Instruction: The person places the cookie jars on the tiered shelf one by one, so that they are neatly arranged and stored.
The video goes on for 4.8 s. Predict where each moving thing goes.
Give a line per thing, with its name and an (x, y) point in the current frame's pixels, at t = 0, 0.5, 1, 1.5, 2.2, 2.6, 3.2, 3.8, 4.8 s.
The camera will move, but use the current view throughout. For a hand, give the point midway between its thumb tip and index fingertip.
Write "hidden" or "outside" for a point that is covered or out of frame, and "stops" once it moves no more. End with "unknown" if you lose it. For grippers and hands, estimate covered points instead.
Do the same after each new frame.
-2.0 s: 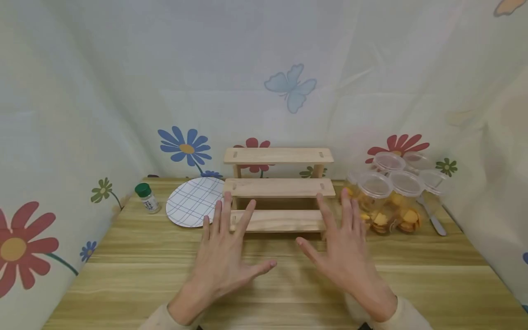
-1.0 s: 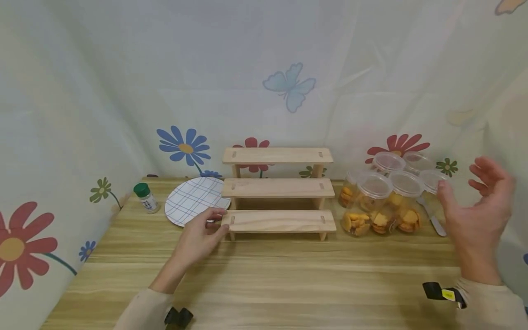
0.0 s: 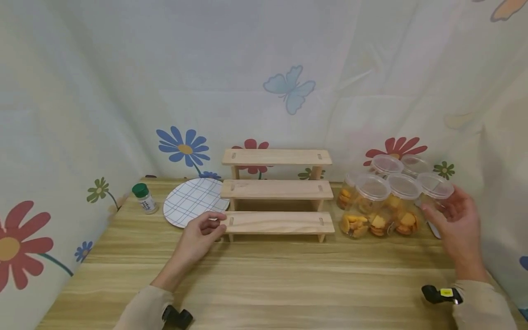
clear plastic cookie jar: (419, 204) (419, 204) (418, 205) (419, 205) (436, 195) (461, 173) (445, 129) (359, 110) (263, 117)
right hand: (424, 194) (410, 205) (406, 209) (406, 209) (421, 201) (446, 183) (427, 140) (346, 123) (259, 126)

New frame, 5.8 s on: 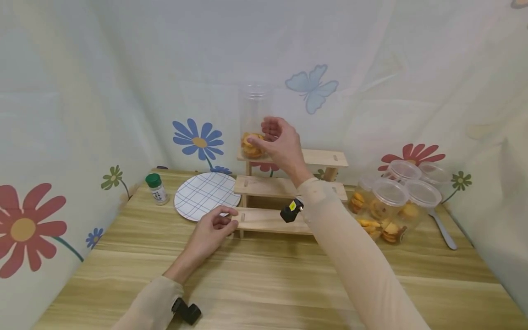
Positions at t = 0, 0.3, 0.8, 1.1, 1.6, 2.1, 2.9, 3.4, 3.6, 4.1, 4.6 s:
right hand: (252, 129) (252, 131) (253, 134) (261, 133) (289, 135) (336, 144) (423, 172) (418, 194) (412, 201) (398, 213) (394, 214)

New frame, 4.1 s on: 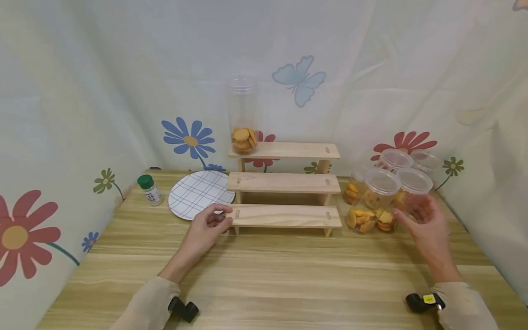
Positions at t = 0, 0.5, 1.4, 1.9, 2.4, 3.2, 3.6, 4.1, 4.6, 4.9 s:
clear plastic cookie jar: (398, 201) (398, 201) (398, 201) (420, 188) (446, 158) (388, 118) (347, 112) (310, 114) (286, 117) (283, 118)
right hand: (391, 203) (387, 204) (387, 204) (406, 193) (429, 165) (373, 125) (335, 118) (301, 120) (281, 121) (279, 122)

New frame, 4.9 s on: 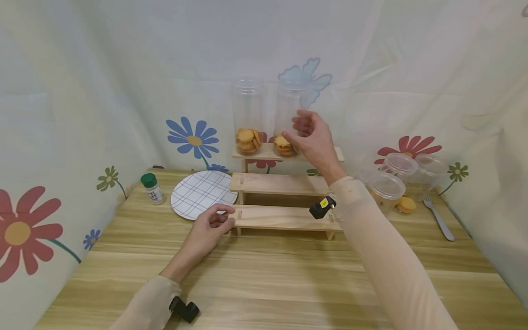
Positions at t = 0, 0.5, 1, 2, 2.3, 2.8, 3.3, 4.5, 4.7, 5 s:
right hand: (284, 123) (284, 125) (289, 124) (343, 135) (371, 148) (386, 167) (378, 183) (364, 213) (362, 210) (361, 210)

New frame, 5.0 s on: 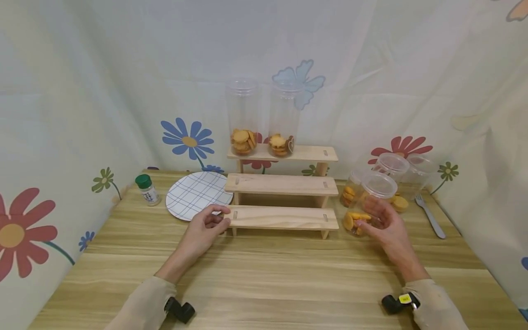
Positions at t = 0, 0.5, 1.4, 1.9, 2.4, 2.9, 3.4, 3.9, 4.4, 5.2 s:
clear plastic cookie jar: (368, 204) (369, 199) (359, 155) (337, 125) (325, 121) stops
right hand: (355, 209) (356, 205) (344, 158) (326, 132) (316, 128) (316, 132) (315, 136) (318, 139) (344, 146) (422, 151)

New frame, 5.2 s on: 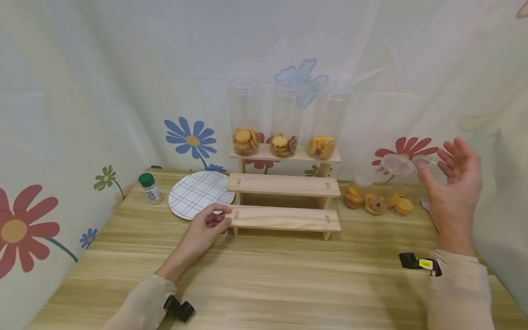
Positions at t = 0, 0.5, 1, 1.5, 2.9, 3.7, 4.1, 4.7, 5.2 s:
clear plastic cookie jar: (414, 185) (414, 185) (414, 185) (416, 187) (418, 186) (437, 170) (452, 153) (416, 144) (332, 153)
right hand: (428, 152) (430, 164) (431, 170) (415, 183) (405, 191) (421, 178) (436, 163) (399, 154) (320, 162)

